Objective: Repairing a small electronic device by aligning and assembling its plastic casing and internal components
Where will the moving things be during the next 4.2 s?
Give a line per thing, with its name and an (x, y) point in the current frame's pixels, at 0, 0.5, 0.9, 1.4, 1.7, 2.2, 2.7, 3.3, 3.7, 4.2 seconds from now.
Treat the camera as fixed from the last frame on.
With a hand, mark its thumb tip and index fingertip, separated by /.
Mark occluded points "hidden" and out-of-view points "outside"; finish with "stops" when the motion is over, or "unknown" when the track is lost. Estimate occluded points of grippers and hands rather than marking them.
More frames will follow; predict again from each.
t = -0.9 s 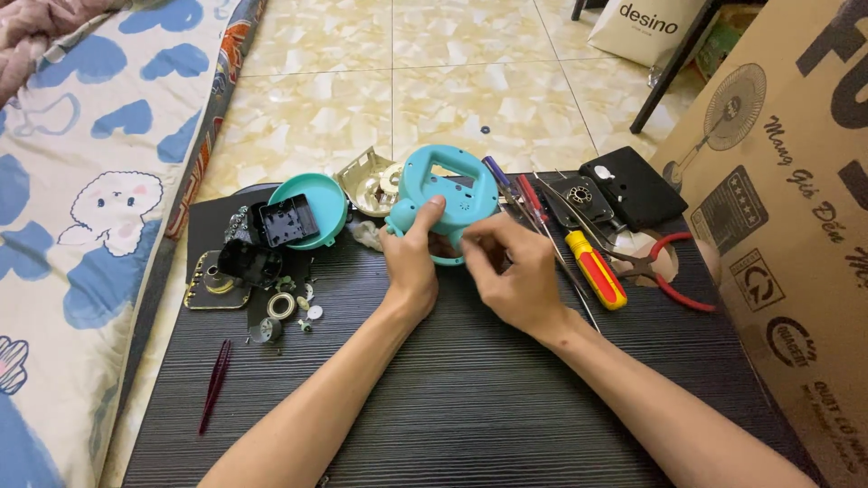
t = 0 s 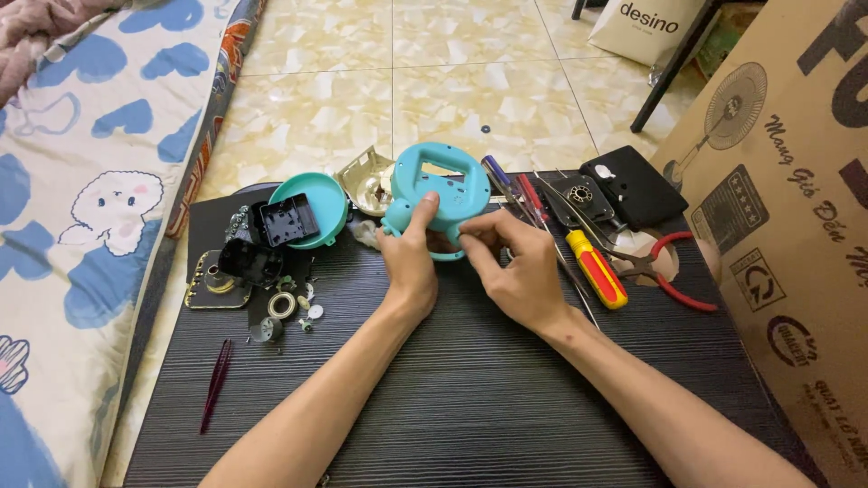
left hand: (430, 186)/(415, 203) (461, 208)/(445, 201) (457, 195)/(440, 214) stops

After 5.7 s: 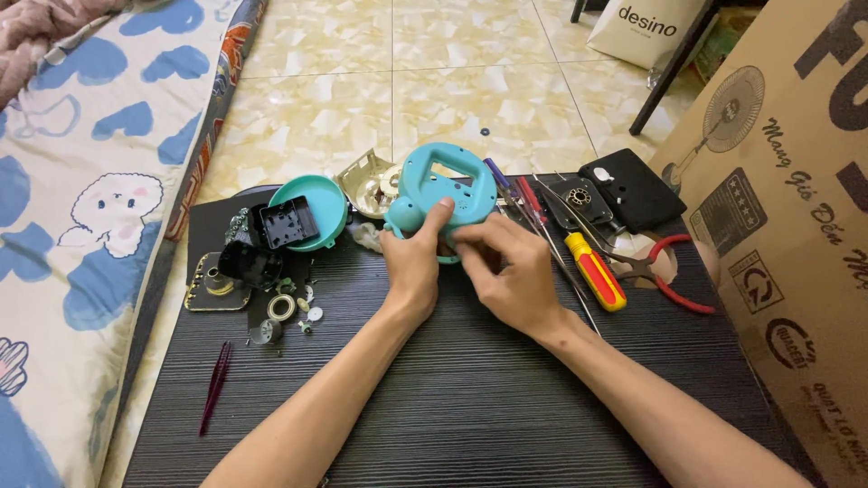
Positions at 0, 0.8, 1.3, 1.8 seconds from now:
left hand: (454, 197)/(442, 222) (449, 196)/(435, 221) (448, 196)/(435, 217) (438, 190)/(422, 202)

